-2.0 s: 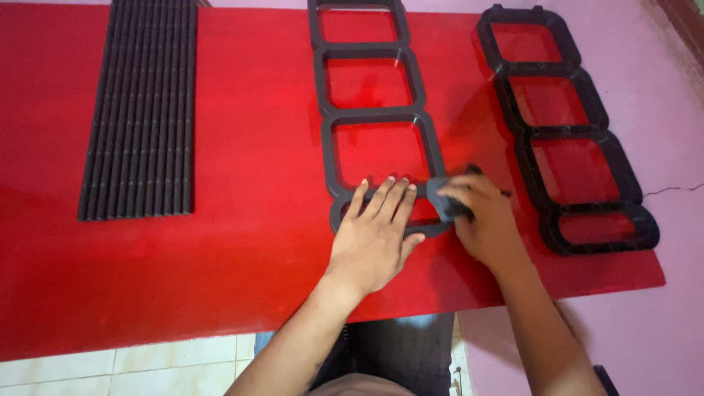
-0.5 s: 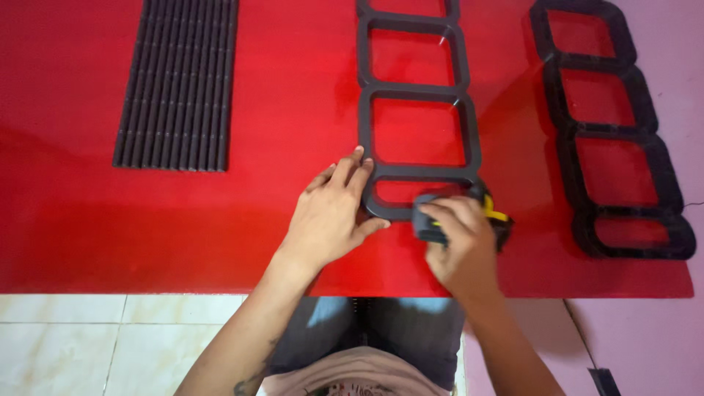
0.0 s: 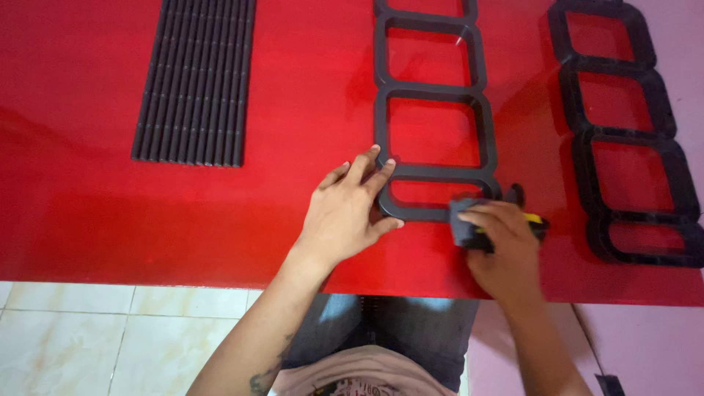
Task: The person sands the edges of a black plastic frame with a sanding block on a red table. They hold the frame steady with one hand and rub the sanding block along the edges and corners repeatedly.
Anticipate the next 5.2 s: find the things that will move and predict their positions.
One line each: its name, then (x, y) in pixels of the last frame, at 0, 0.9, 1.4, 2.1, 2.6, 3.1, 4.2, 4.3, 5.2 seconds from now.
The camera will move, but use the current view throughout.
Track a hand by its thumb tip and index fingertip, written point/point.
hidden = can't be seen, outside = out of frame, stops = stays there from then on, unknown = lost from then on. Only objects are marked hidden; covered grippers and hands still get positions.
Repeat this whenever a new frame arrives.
gray and yellow cloth-like sanding pad: (486, 224) (432, 226) (418, 206) (411, 212) (400, 204) (419, 192) (427, 211) (431, 199) (415, 209)
left hand: (398, 228)/(390, 162) (389, 231)/(389, 170) (389, 236)/(391, 170) (392, 243)/(392, 170) (392, 226)/(393, 163) (391, 236)/(393, 166) stops
right hand: (482, 245)/(465, 216) (435, 245)/(411, 225) (418, 223)/(396, 201) (422, 218)/(396, 199) (398, 217)/(378, 196) (416, 201)/(425, 186) (439, 221)/(425, 199) (437, 214)/(425, 190) (430, 223)/(403, 197)

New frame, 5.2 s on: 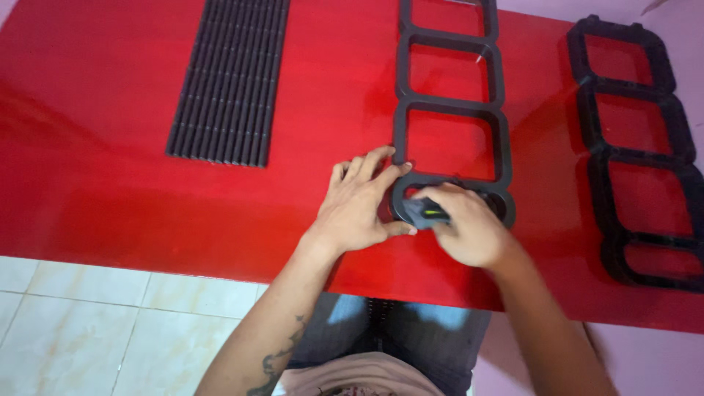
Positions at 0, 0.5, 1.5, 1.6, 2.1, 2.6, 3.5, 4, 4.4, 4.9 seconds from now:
gray and yellow cloth-like sanding pad: (427, 212) (435, 190) (459, 202) (432, 198) (494, 207) (501, 206) (464, 217) (455, 189) (454, 204) (460, 198)
left hand: (407, 238)/(406, 168) (409, 239)/(411, 173) (406, 245)/(411, 178) (405, 245)/(410, 181) (409, 236)/(416, 171) (440, 238)/(431, 171) (441, 240)/(431, 169) (426, 241)/(432, 147) (422, 243)/(426, 150) (422, 246)/(429, 150)
right hand: (441, 226)/(415, 201) (420, 214)/(409, 203) (443, 211)/(436, 201) (427, 209)/(416, 198) (497, 212)/(483, 197) (510, 221)/(494, 198) (466, 224)/(465, 204) (462, 205)/(450, 176) (467, 214)/(441, 192) (473, 211)/(442, 188)

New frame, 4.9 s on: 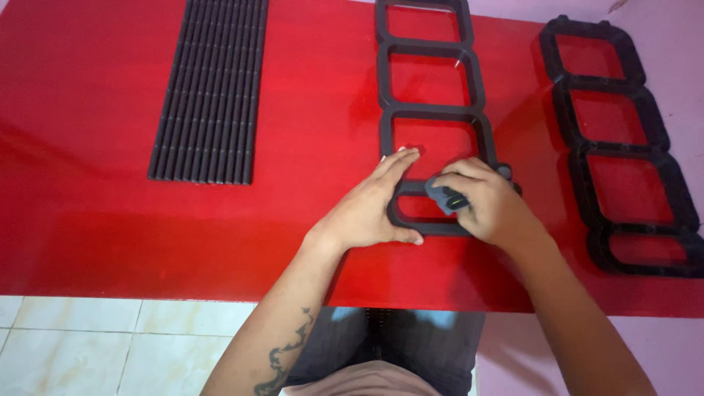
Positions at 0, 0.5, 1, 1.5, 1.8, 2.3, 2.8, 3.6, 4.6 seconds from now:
gray and yellow cloth-like sanding pad: (451, 196) (456, 175) (457, 172) (451, 176) (449, 179) (451, 176) (458, 176) (440, 162) (442, 158)
left hand: (417, 244)/(419, 151) (421, 196)/(418, 141) (439, 170)/(451, 131) (433, 174)/(443, 152) (435, 165)/(434, 147) (431, 177)/(444, 157) (436, 183)/(443, 164) (422, 164)/(430, 139) (426, 178)/(426, 157)
right hand: (464, 208)/(433, 186) (436, 170)/(449, 144) (448, 165)/(464, 138) (453, 158)/(472, 138) (467, 154)/(468, 141) (467, 184)/(473, 141) (473, 183)/(476, 140) (438, 166)/(468, 132) (451, 156)/(456, 134)

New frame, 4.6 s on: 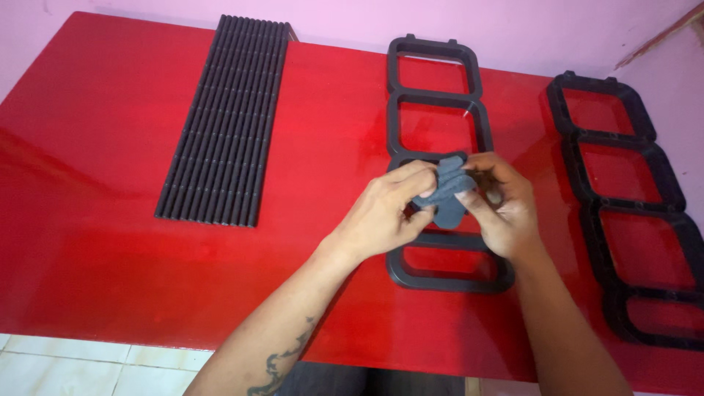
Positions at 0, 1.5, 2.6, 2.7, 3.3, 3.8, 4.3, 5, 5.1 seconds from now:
gray and yellow cloth-like sanding pad: (448, 190) (481, 179) (445, 169) (445, 168) (417, 167) (411, 160) (448, 183) (479, 194) (463, 211)
left hand: (431, 209)/(432, 190) (469, 229)/(448, 173) (449, 214)/(428, 169) (449, 208)/(424, 162) (416, 167)/(425, 153) (400, 153)/(403, 132) (431, 182)/(434, 159) (421, 196)/(426, 155) (405, 232)/(415, 183)
right hand: (457, 189)/(462, 168) (531, 165)/(517, 150) (480, 162)/(462, 161) (485, 159)/(463, 158) (458, 177)/(437, 166) (422, 199)/(442, 159) (460, 205)/(466, 151) (486, 200)/(481, 176) (474, 218)/(457, 187)

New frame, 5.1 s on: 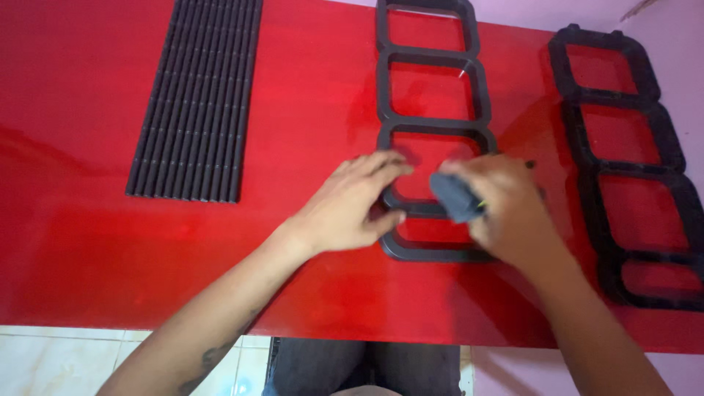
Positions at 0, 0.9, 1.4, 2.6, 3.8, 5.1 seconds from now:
gray and yellow cloth-like sanding pad: (459, 197) (449, 213) (434, 212) (404, 186) (418, 202) (405, 153)
left hand: (397, 221)/(408, 169) (398, 238)/(402, 169) (398, 243)/(387, 151) (396, 251)/(386, 151) (400, 253)/(377, 146) (401, 255)/(374, 148)
right hand: (470, 204)/(452, 171) (458, 228)/(426, 213) (438, 219)/(412, 205) (410, 194)/(385, 168) (433, 208)/(400, 189) (413, 154)/(390, 142)

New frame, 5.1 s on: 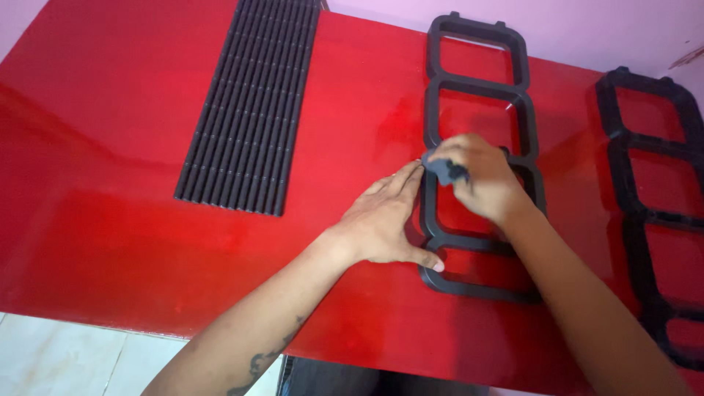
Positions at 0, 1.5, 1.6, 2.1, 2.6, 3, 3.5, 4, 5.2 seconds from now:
gray and yellow cloth-like sanding pad: (448, 169) (451, 161) (459, 157) (439, 154) (444, 169) (438, 174) (437, 184) (449, 208) (457, 208)
left hand: (437, 272)/(417, 162) (431, 277)/(418, 167) (433, 278)/(418, 167) (434, 274)/(418, 167) (436, 275)/(411, 153) (433, 274)/(407, 147) (433, 274)/(411, 145) (432, 278)/(418, 148) (444, 252)/(431, 158)
right hand: (454, 171)/(434, 158) (464, 171)/(437, 149) (471, 169)/(447, 146) (451, 158)/(429, 142) (453, 176)/(430, 160) (447, 178)/(425, 164) (440, 190)/(421, 175) (465, 217)/(440, 195) (468, 216)/(445, 194)

